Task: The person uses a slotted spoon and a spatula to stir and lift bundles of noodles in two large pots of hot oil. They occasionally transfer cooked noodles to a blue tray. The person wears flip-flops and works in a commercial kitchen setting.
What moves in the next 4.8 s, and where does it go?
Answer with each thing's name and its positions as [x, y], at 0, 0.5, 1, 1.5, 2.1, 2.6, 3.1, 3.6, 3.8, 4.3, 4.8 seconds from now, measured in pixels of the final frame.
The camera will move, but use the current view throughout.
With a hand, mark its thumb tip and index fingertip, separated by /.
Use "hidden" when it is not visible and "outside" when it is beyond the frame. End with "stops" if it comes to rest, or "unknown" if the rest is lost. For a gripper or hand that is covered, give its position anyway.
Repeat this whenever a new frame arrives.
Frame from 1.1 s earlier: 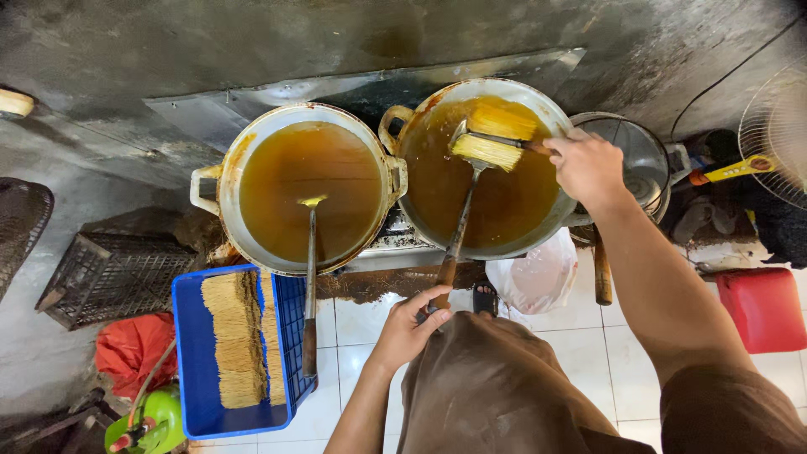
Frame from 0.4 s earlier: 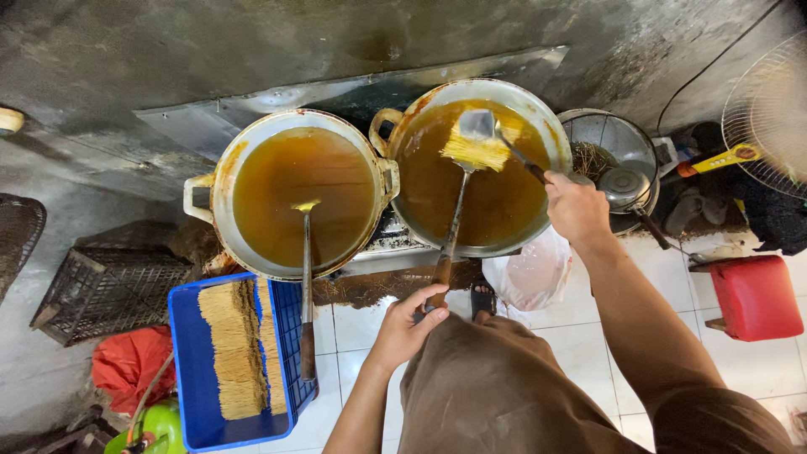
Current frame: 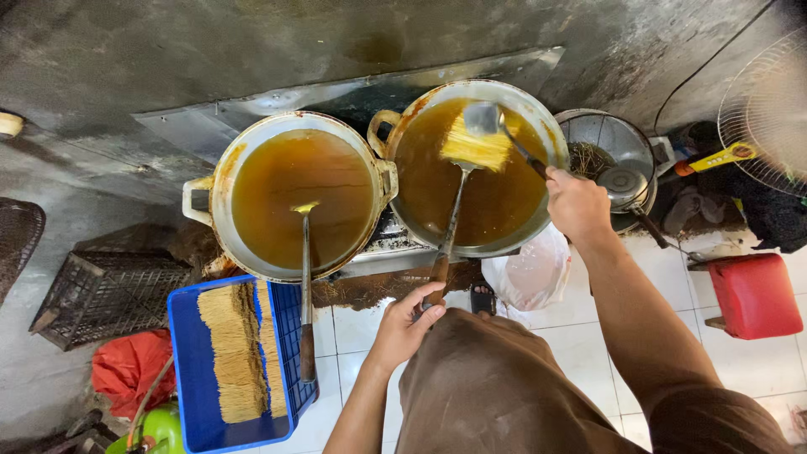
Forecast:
metal spatula with wooden handle: [520, 149] [514, 145] [529, 145] [534, 134] [564, 120] [571, 162] [568, 146] [503, 137] [510, 138] [519, 154] [565, 143]
right hand: [549, 184]/[545, 173] [550, 178]/[547, 167] [560, 168]/[557, 160] [559, 152]/[558, 148] [602, 151]/[610, 144] [622, 183]/[619, 167] [621, 168]/[620, 153] [534, 156]/[533, 140] [549, 171]/[548, 159] [551, 180]/[548, 171] [609, 174]/[609, 161]

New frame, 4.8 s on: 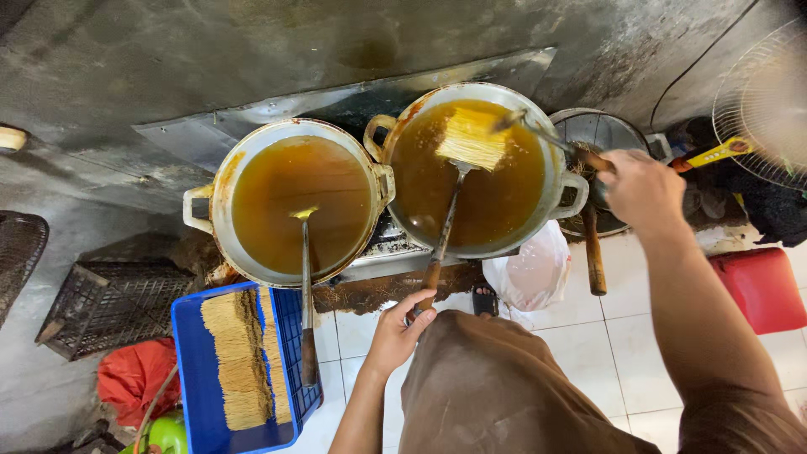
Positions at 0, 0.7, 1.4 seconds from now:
metal spatula with wooden handle: [560, 144] [569, 150] [497, 119]
right hand: [604, 173]/[604, 160] [611, 170]/[606, 155] [526, 136]/[523, 123]

